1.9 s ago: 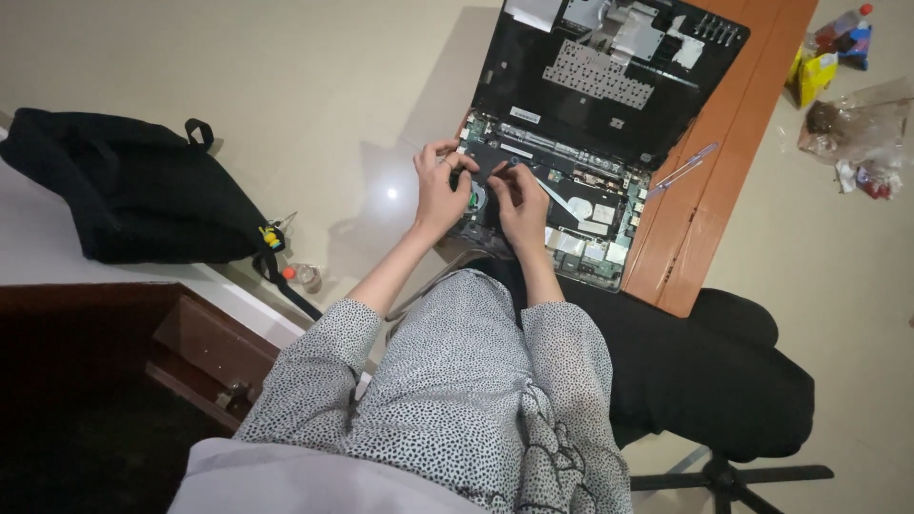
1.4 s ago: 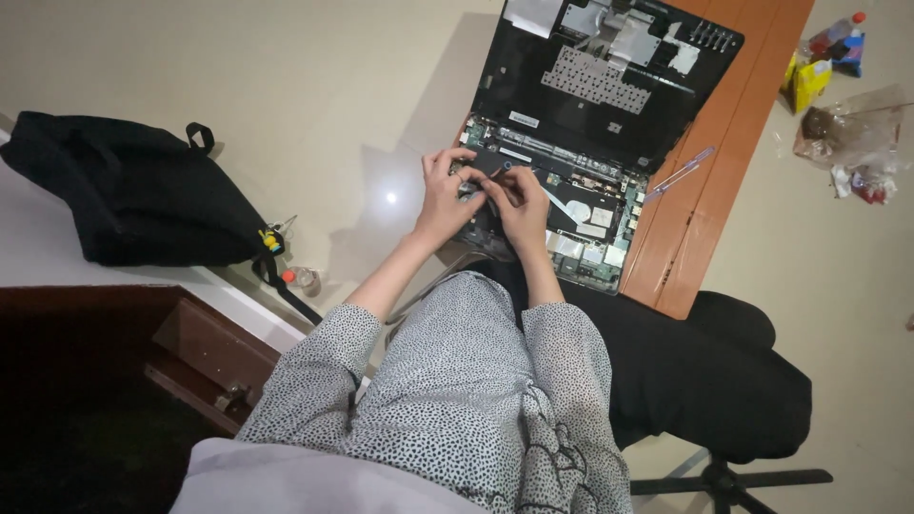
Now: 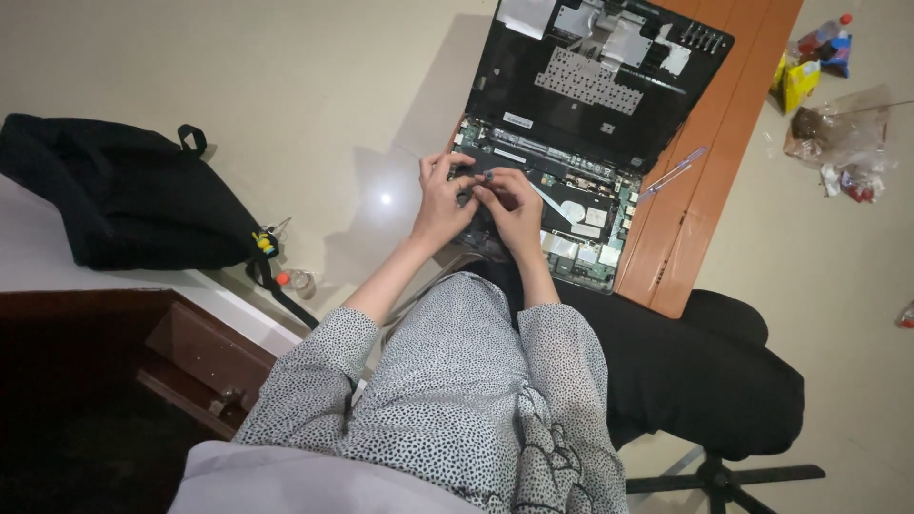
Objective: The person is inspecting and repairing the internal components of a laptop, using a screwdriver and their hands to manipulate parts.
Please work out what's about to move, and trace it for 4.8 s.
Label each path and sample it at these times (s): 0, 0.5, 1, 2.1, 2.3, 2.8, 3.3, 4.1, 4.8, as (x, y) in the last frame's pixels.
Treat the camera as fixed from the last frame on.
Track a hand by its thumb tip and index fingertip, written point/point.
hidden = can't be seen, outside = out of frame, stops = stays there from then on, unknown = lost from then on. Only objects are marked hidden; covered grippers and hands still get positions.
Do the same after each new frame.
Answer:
dark precision screwdriver: (486, 176) (485, 172) (483, 175) (495, 176) (538, 162) (762, 197) (712, 202) (548, 202) (564, 222)
left hand: (477, 197)/(478, 187) (476, 192)/(476, 187) (476, 192)/(480, 184) (470, 185)/(478, 185) (453, 178)/(474, 177) (433, 178)/(441, 155) (438, 179)/(445, 154) (441, 172)/(439, 155) (446, 173)/(444, 157)
right hand: (475, 189)/(481, 181) (474, 188)/(480, 176) (478, 188)/(486, 179) (479, 183)/(487, 178) (521, 167)/(516, 162) (736, 178)/(734, 172) (712, 177)/(691, 172) (531, 239)/(555, 230) (556, 224)/(560, 218)

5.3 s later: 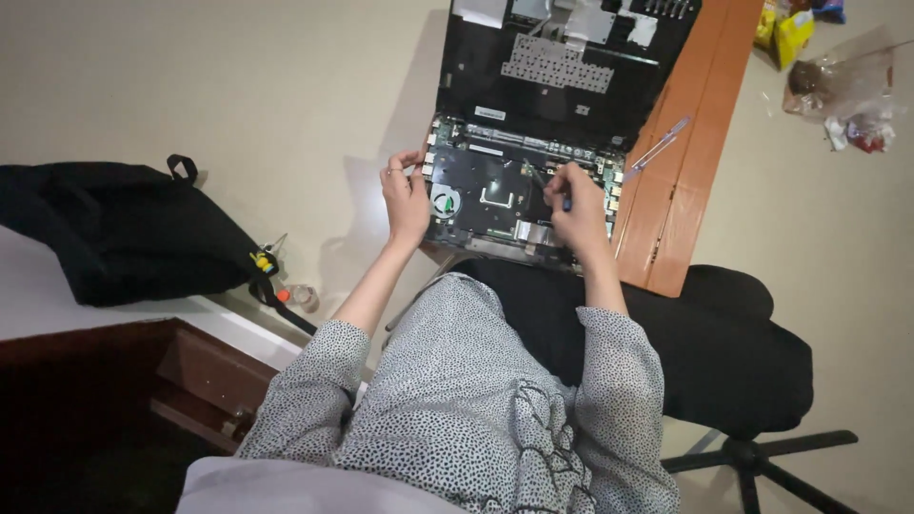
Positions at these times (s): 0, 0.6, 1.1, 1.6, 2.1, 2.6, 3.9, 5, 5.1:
dark precision screwdriver: (560, 197) (642, 180) (581, 185) (556, 194) (556, 190) (565, 184) (562, 202) (571, 189) (570, 190)
silver tweezers: (543, 181) (614, 156) (563, 175) (533, 183) (537, 182) (542, 175) (557, 196) (551, 170) (540, 184)
left hand: (417, 174)/(415, 158) (420, 173)/(418, 156) (460, 183)/(470, 159) (461, 183)/(461, 152) (458, 183)/(459, 152) (458, 182)/(459, 152) (479, 189)/(459, 151) (478, 193)/(468, 159) (478, 192)/(468, 160)
right hand: (553, 194)/(552, 191) (607, 172)/(635, 171) (567, 182)/(579, 180) (541, 198)/(539, 188) (543, 189)/(537, 180) (549, 180)/(547, 170) (562, 206)/(552, 192) (565, 192)/(555, 172) (565, 194)/(553, 173)

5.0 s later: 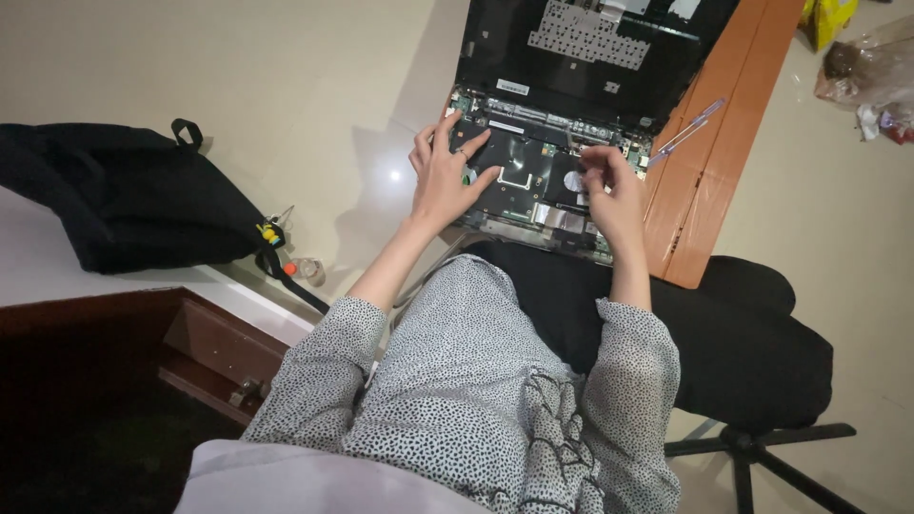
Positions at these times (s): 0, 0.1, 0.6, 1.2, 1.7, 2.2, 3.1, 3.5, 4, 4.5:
dark precision screwdriver: (597, 171) (595, 172) (595, 170) (594, 170) (622, 160) (724, 171) (877, 203) (852, 194) (727, 167) (659, 172)
silver tweezers: (576, 150) (563, 167) stops
left hand: (497, 171)/(488, 135) (497, 171)/(488, 135) (494, 169)/(499, 142) (493, 169)/(497, 142) (490, 161)/(494, 142) (492, 160)/(492, 140) (485, 165)/(480, 139) (489, 165)/(489, 136) (506, 182)/(490, 138) (500, 182)/(512, 163)
right hand: (590, 174)/(581, 153) (589, 176)/(579, 154) (587, 173)/(578, 154) (590, 171)/(580, 154) (616, 160)/(613, 139) (702, 168)/(718, 156) (873, 190)/(873, 190) (844, 186)/(839, 172) (721, 161)/(718, 162) (641, 173)/(641, 156)

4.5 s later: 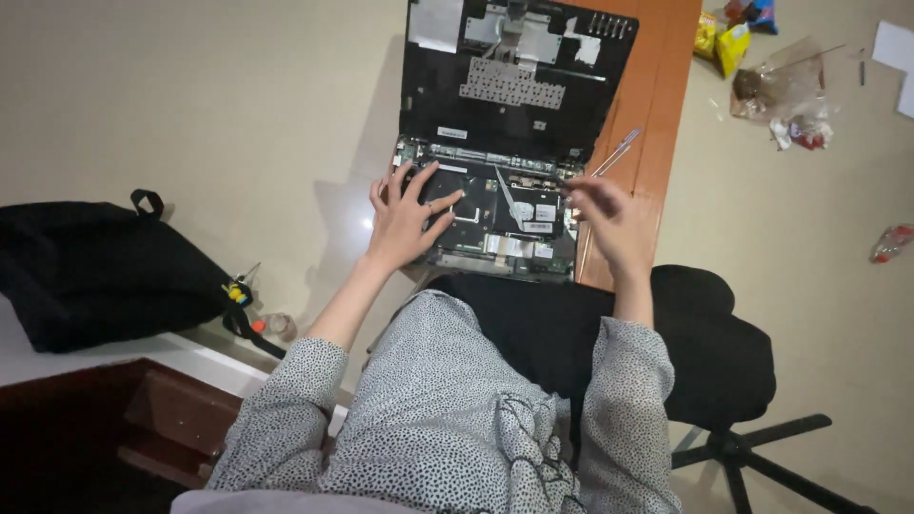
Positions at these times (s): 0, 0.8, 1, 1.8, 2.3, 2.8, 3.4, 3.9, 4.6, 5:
right hand: (573, 193)/(571, 179) (593, 198)/(581, 184) (669, 193)/(674, 185) (631, 192)/(635, 194) (633, 192)/(633, 195) (634, 185)/(634, 185) (619, 183)/(619, 176) (477, 203)/(475, 197) (490, 226)/(487, 219) (491, 226)/(487, 224)

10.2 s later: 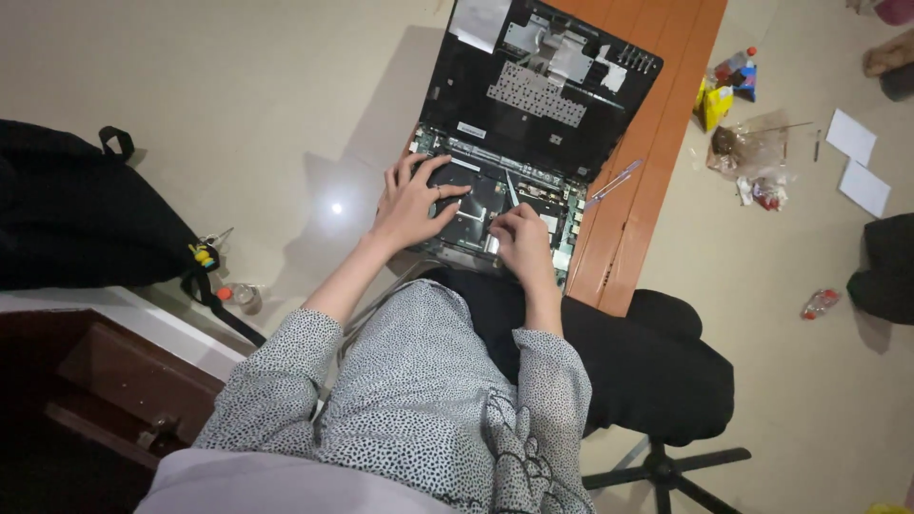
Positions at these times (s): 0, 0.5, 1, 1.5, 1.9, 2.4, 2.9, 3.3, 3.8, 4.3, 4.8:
right hand: (494, 228)/(492, 226) (493, 228)/(494, 226) (492, 228)/(493, 225) (496, 226)/(492, 227) (500, 227)/(492, 229) (502, 226)/(493, 229) (498, 228)/(494, 229) (496, 232)/(495, 230) (504, 221)/(504, 216) (573, 210)/(572, 197) (523, 221)/(536, 213)

